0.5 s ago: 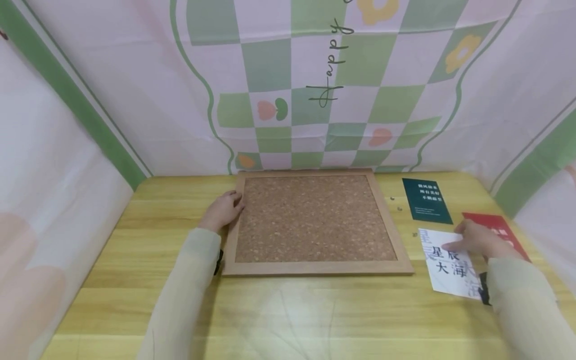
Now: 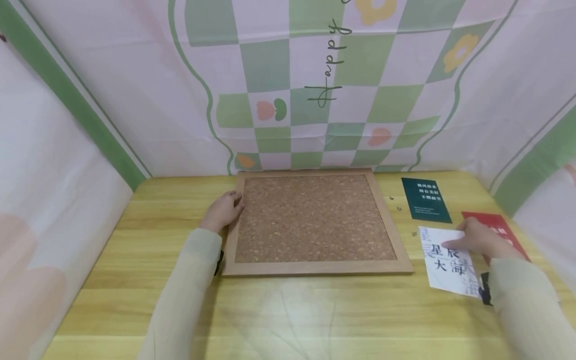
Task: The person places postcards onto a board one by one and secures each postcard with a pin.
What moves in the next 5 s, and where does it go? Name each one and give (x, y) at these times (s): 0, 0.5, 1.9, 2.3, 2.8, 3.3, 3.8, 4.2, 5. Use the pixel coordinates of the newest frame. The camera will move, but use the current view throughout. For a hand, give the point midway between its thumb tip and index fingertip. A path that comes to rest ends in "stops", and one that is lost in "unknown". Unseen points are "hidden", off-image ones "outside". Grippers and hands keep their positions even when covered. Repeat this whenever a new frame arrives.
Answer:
white postcard with black Chinese characters: hidden hidden (399, 196) (375, 188) (347, 189) (322, 193) (295, 203) (281, 209) (263, 223)

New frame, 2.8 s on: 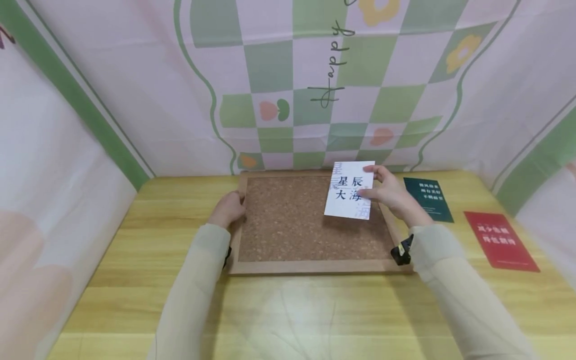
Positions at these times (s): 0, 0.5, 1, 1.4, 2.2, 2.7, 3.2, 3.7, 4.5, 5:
white postcard with black Chinese characters: (349, 189) (325, 192) (298, 203) (283, 208) (265, 222) (262, 225) stops
right hand: (373, 180) (346, 184) (318, 193) (303, 200) (286, 214) (285, 215) (283, 217) (282, 219) stops

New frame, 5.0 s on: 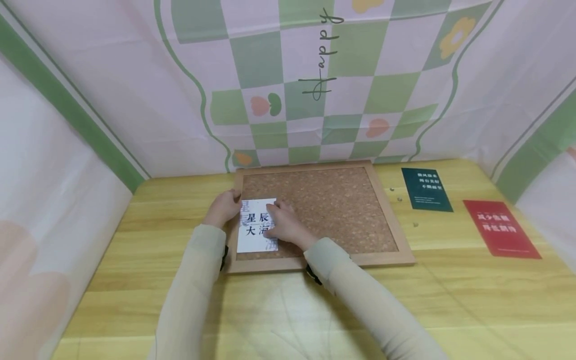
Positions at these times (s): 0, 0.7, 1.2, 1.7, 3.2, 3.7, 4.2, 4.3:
left hand: (252, 195) (253, 195) (253, 194) (255, 194) (264, 211) stops
right hand: (277, 218) (284, 210) (294, 201) (311, 185) (418, 172) (426, 188) (430, 194) (430, 196)

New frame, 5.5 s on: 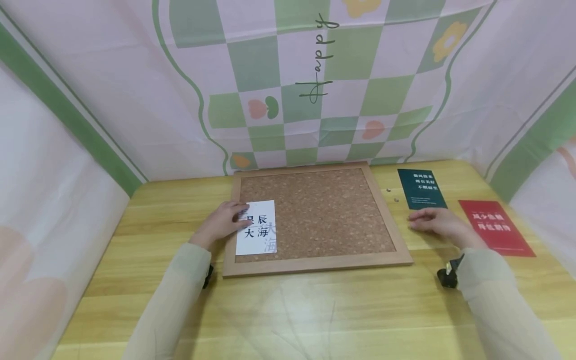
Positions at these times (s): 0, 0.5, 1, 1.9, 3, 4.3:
small metal pin: (411, 225) (411, 225) (410, 224) (411, 218) (390, 182) (326, 176)
right hand: (420, 221) (420, 222) (419, 222) (421, 218) (400, 177) (341, 174)

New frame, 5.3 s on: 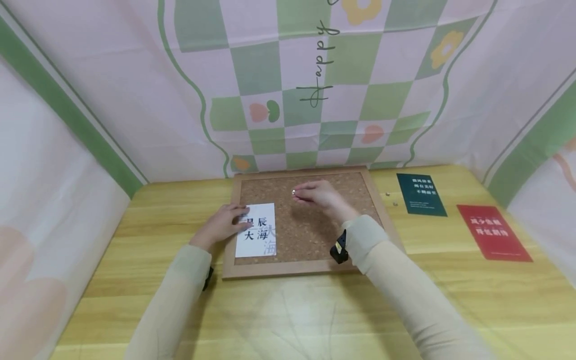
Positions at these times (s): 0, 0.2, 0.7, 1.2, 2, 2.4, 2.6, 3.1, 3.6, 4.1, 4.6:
small metal pin: (293, 192) (290, 196) (273, 206) (267, 205) (260, 204) (260, 202) (258, 203) stops
right hand: (308, 191) (303, 196) (287, 205) (281, 204) (272, 204) (272, 203) (270, 203) stops

